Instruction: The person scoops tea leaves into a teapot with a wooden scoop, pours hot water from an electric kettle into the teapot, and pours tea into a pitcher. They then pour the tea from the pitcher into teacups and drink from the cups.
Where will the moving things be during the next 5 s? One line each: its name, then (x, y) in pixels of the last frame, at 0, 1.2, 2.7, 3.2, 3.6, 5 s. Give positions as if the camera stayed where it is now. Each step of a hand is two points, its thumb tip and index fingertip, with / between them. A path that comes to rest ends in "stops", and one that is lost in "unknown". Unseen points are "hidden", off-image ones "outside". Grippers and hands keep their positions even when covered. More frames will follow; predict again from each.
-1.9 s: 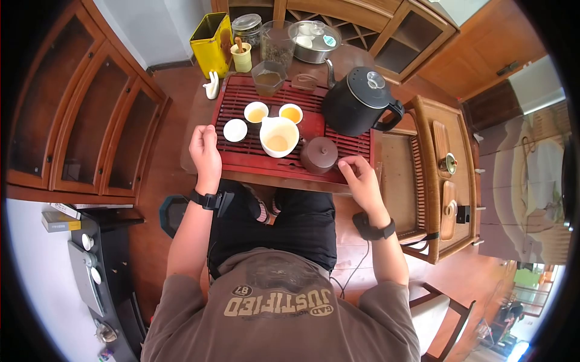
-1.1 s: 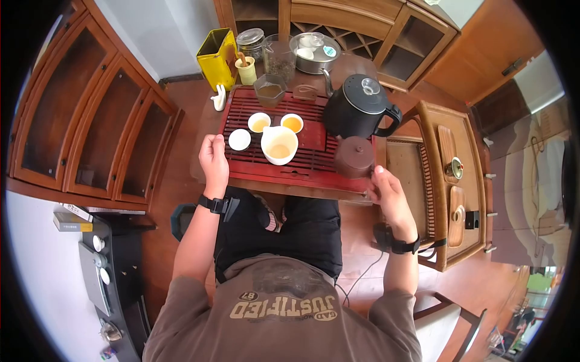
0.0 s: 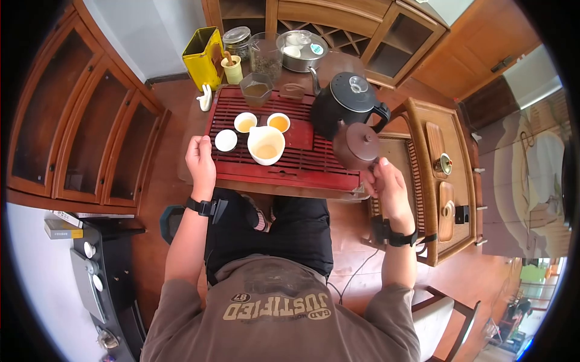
brown clay teapot: (357, 146) (329, 149) (292, 132) (293, 126) (328, 127) (369, 149)
left hand: (205, 136)/(207, 147) (205, 138)/(209, 146) (206, 137)/(208, 146) (206, 136)/(208, 146) (210, 142)/(210, 151) (276, 162)/(245, 134)
right hand: (384, 157)/(380, 180) (347, 152)/(353, 177) (299, 123)/(314, 144) (312, 117)/(324, 141) (354, 128)/(360, 153) (393, 153)/(393, 179)

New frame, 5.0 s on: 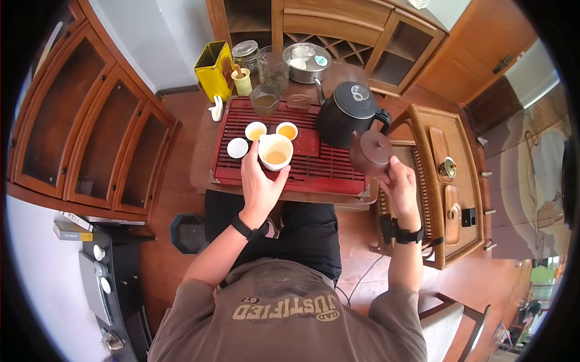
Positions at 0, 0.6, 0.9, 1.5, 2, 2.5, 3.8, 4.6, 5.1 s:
brown clay teapot: (372, 152) (375, 147) (381, 144) (365, 148) (372, 150) (375, 148) (365, 138) (358, 137) (356, 139)
white ceramic tea pitcher: (275, 151) (312, 154) stops
left hand: (285, 168)/(256, 141) (317, 173)/(299, 137) (320, 176)/(300, 140) (319, 174)/(301, 140) (293, 173)/(289, 169) (200, 138)/(206, 145) (211, 139)/(218, 151) stops
right hand: (394, 156)/(395, 180) (395, 155)/(393, 178) (401, 154)/(397, 176) (389, 155)/(386, 177) (395, 157)/(394, 179) (398, 153)/(397, 176) (390, 141)/(392, 165) (381, 142)/(383, 165) (378, 143)/(383, 167)

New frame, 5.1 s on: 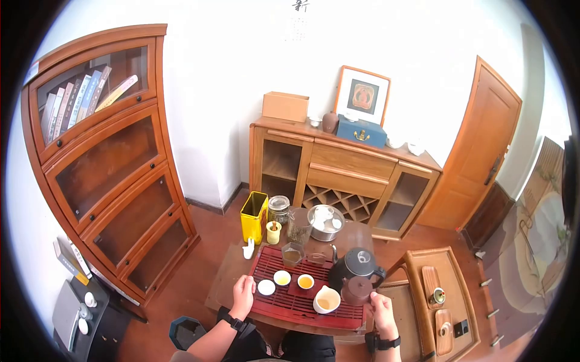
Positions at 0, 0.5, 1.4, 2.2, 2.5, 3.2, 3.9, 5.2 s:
right hand: (373, 292)/(375, 307) (373, 293)/(376, 308) (374, 292)/(378, 308) (369, 289)/(374, 305) (372, 287)/(375, 303) (374, 291)/(379, 307) (363, 292)/(366, 304) (359, 289)/(366, 296)

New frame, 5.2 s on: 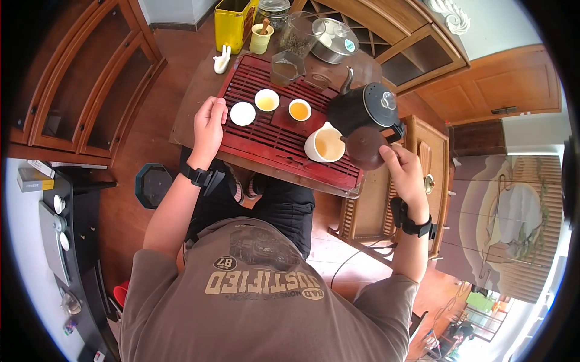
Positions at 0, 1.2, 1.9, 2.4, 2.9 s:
brown clay teapot: (366, 148) (390, 142) (362, 146) (375, 143) (386, 139)
right hand: (382, 148)/(383, 159) (406, 146)/(412, 163) (371, 158)/(384, 162) (381, 158)/(395, 161) (392, 159)/(407, 161)

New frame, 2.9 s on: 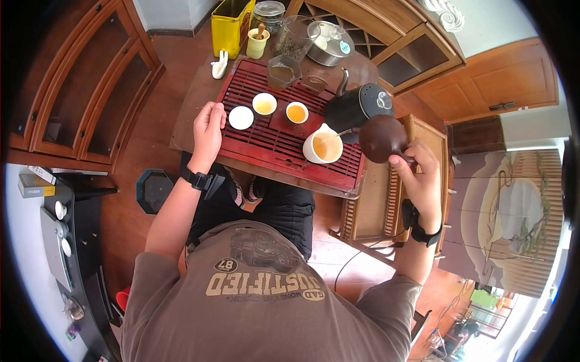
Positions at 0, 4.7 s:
right hand: (389, 158)/(404, 160) (381, 169)/(400, 168)

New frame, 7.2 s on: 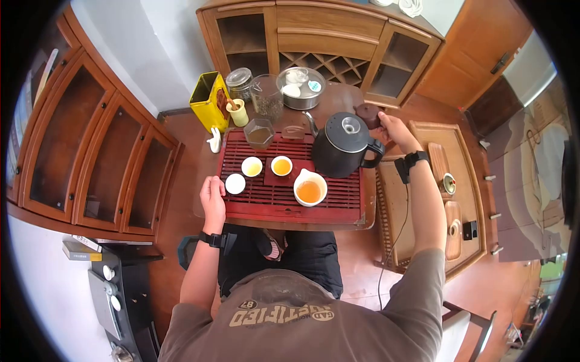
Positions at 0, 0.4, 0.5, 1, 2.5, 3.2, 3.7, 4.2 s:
white ceramic tea pitcher: (310, 188) (310, 188) (310, 188) (310, 188) (313, 179) (271, 165) (263, 163) (263, 164)
right hand: (381, 111)/(378, 125) (361, 121)/(361, 132) (359, 122)/(357, 132) (375, 123)/(373, 123) (295, 190)/(321, 164) (262, 183)/(272, 150) (258, 183)/(264, 148) (259, 182)/(265, 145)

